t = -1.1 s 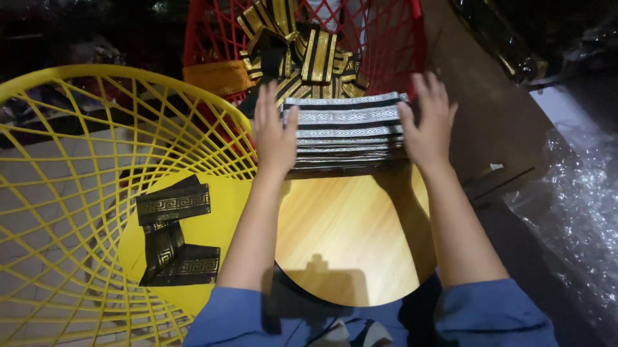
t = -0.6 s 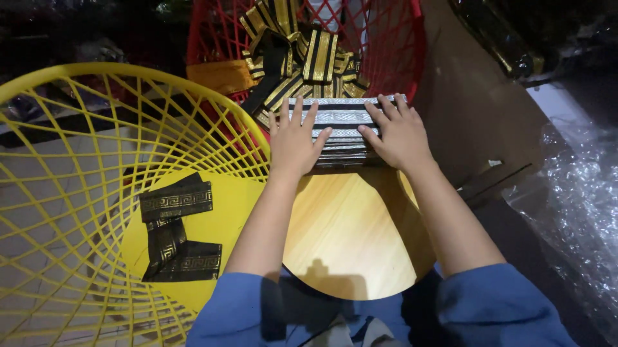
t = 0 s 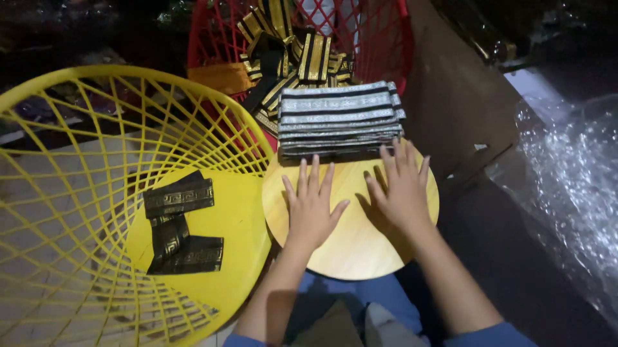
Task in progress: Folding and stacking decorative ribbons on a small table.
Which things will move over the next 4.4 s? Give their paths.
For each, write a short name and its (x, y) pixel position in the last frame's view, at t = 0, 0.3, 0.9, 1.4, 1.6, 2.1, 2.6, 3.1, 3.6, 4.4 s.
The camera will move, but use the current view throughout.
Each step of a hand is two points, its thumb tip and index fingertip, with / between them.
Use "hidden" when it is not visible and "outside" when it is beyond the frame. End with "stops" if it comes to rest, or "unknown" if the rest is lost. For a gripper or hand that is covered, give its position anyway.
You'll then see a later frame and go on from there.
clear plastic sheet: hidden hidden hidden hidden hidden outside outside outside (402, 182) (362, 246)
left hand: (347, 198)/(329, 163) (355, 224)/(338, 195) (355, 228)/(338, 197) (362, 230)/(348, 200) (394, 239)/(392, 195) (599, 261)/(605, 180) outside (480, 134)/(500, 96) (208, 130)/(259, 106) (275, 315)/(291, 267)
right hand: (369, 178)/(383, 147) (362, 218)/(371, 191) (362, 221)/(371, 193) (372, 230)/(380, 201) (402, 251)/(413, 214) outside outside outside (427, 307)/(392, 304) (440, 236)/(429, 229)

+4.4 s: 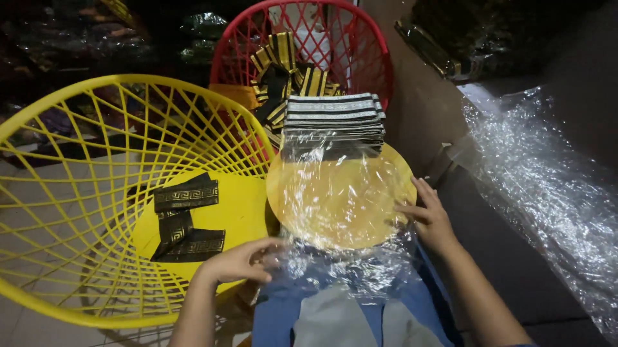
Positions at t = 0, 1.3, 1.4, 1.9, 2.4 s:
left hand: (268, 278)/(283, 240) (285, 204)/(275, 190) (276, 206)/(271, 199) (292, 221)/(292, 215) (298, 233)/(278, 207)
right hand: (407, 214)/(397, 206) (384, 245)/(380, 199) (374, 259)/(370, 213) (390, 243)/(380, 233) (373, 279)/(364, 224)

